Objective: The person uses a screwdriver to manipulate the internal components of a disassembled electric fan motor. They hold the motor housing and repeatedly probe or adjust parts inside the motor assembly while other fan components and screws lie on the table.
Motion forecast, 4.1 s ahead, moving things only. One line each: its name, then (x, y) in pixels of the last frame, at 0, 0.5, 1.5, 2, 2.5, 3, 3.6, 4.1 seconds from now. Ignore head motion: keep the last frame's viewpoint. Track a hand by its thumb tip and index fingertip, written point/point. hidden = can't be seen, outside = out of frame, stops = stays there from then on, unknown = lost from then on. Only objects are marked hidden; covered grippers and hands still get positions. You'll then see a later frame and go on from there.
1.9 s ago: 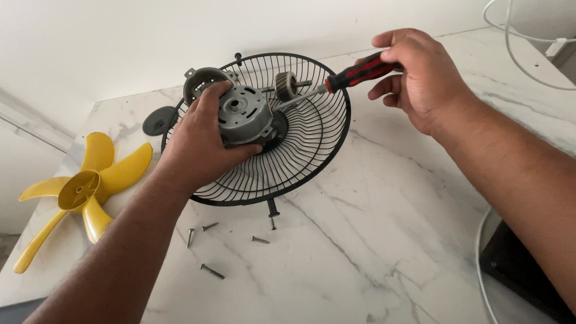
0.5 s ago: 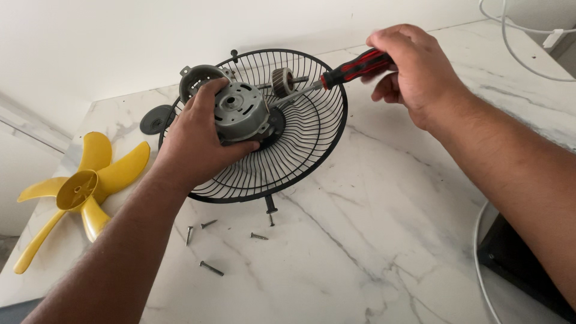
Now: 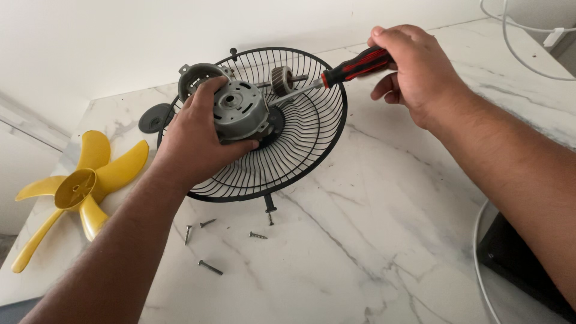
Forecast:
right hand: (383, 35)/(374, 47) (382, 39)/(374, 48) (377, 41)/(376, 53) (373, 39)/(376, 55) (383, 45)/(375, 48) (385, 50)/(373, 45) (388, 50)/(376, 42) (392, 43)/(374, 42)

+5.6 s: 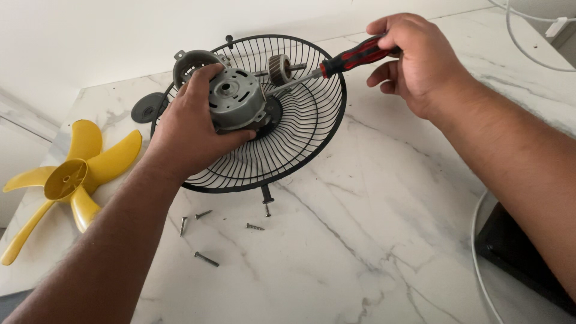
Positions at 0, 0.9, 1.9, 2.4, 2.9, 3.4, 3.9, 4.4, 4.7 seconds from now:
red and black screwdriver: (335, 65) (336, 64) (363, 45) (355, 40) (353, 42) (350, 44) (351, 43) (352, 39) (353, 37)
right hand: (387, 38)/(370, 32) (378, 23)/(374, 46) (403, 11)/(406, 9) (378, 14)/(398, 12) (377, 9)/(392, 11) (371, 14)/(389, 10) (375, 10)/(389, 10) (380, 4)/(391, 3) (384, 2)/(392, 1)

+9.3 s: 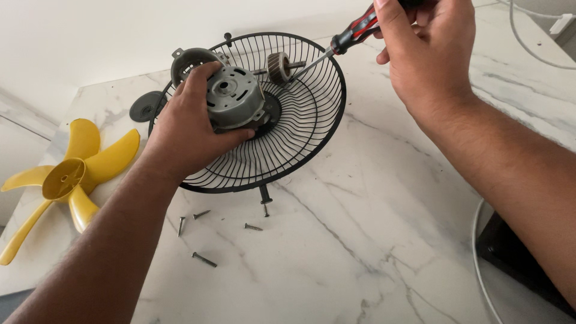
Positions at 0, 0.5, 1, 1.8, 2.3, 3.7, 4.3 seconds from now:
right hand: outside/(387, 8) outside (372, 2)/(384, 2) outside outside (380, 2)/(389, 0) (374, 8)/(386, 6)

